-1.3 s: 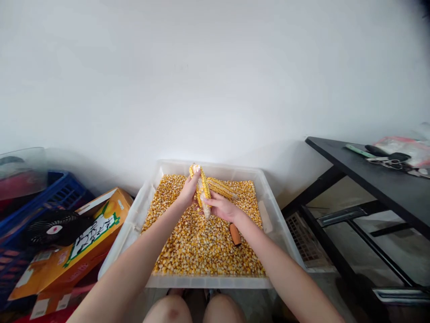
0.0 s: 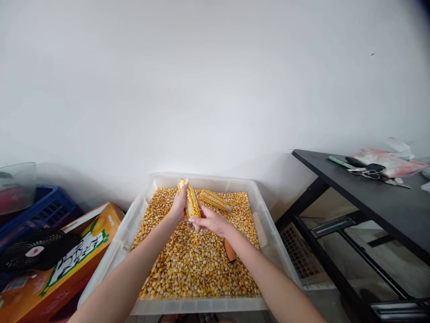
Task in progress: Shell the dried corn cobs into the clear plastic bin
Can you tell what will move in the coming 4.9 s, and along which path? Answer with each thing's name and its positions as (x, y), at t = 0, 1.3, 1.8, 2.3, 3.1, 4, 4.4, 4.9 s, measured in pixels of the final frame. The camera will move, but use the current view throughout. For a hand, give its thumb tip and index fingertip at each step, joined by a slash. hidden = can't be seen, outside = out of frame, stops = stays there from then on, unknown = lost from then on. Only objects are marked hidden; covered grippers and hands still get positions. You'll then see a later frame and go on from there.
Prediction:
partly shelled yellow corn cob: (191, 204) (197, 202) (196, 203) (195, 202) (198, 201) (199, 208) stops
left hand: (188, 182)/(192, 189) (195, 183)/(198, 187) (192, 182)/(195, 187) (193, 183)/(195, 187) (196, 182)/(199, 185) (196, 184)/(195, 187) stops
right hand: (190, 221)/(189, 202) (189, 215)/(192, 200) (189, 218)/(189, 203) (187, 220)/(190, 199) (193, 207)/(195, 197) (195, 206)/(191, 206) (193, 206)/(191, 205) (190, 216)/(190, 205)

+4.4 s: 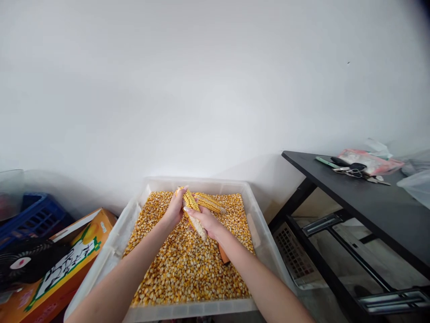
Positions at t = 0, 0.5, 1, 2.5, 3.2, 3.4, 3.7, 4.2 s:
partly shelled yellow corn cob: (192, 211) (191, 212) (191, 212) (198, 208) (203, 211) (202, 215) stops
left hand: (188, 188)/(189, 191) (189, 191)/(189, 192) (190, 189)/(189, 192) (205, 202)/(200, 193) (212, 202)/(210, 194) (208, 202)/(207, 196) (207, 201)/(206, 197) (204, 200)/(207, 200)
right hand: (186, 209)/(184, 209) (182, 220)/(183, 209) (183, 214)/(183, 209) unknown

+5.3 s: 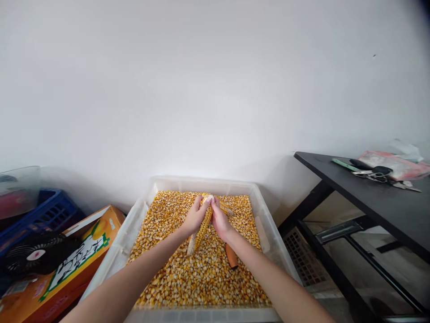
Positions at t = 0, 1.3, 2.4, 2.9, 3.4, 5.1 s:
left hand: (209, 199)/(211, 202) (203, 199)/(209, 202) (215, 209)/(214, 199) (208, 204)/(213, 201) (208, 203)/(214, 200) unknown
right hand: (212, 201)/(208, 198) (211, 203)/(208, 199) (214, 199)/(210, 199) (213, 199)/(206, 198) (214, 200)/(208, 195) (200, 209)/(193, 208)

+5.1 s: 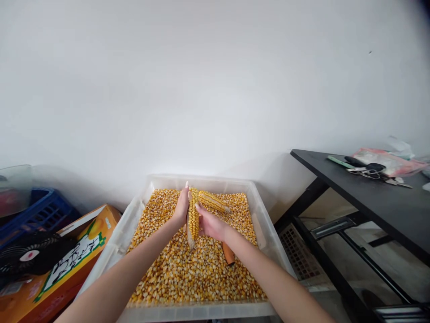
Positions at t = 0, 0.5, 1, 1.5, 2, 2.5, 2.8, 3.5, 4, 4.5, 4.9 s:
partly shelled yellow corn cob: (192, 218) (193, 216) (197, 217) (198, 214) (200, 211) (202, 209) (201, 207) (203, 210) (201, 210) (203, 209) (204, 208)
right hand: (197, 207)/(189, 206) (185, 235)/(187, 216) unknown

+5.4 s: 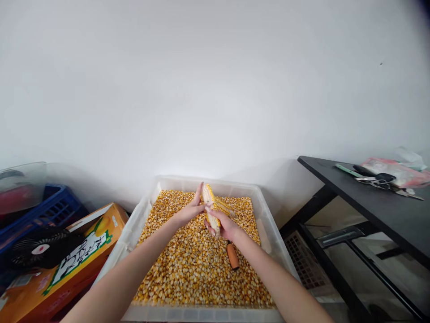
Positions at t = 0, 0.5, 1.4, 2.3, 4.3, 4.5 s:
partly shelled yellow corn cob: (211, 207) (206, 212) (203, 210) (200, 210) stops
left hand: (210, 204)/(202, 184) (206, 193)/(204, 192) (205, 192)/(202, 190) unknown
right hand: (208, 209)/(202, 212) (205, 210)/(201, 214) (198, 221)/(199, 211) (201, 213)/(196, 207) (193, 226)/(194, 205) (197, 222)/(193, 208)

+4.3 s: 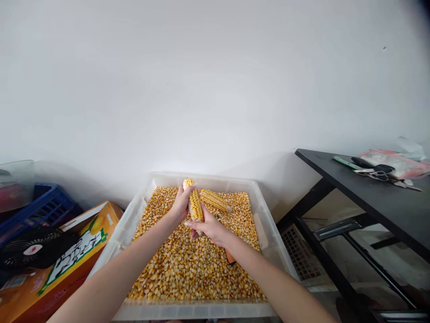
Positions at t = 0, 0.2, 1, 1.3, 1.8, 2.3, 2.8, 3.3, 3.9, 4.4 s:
partly shelled yellow corn cob: (195, 205) (193, 207) (200, 204) (198, 205) (199, 204) (201, 207) (202, 205) (201, 211) stops
right hand: (188, 223)/(190, 201) (192, 218)/(188, 204) (190, 214)/(198, 203) (197, 208)/(198, 204) (193, 212)/(197, 203) (198, 206)/(197, 204) (195, 207)/(200, 200) (199, 205)/(195, 204) (191, 215)/(195, 203) (196, 206)/(195, 206)

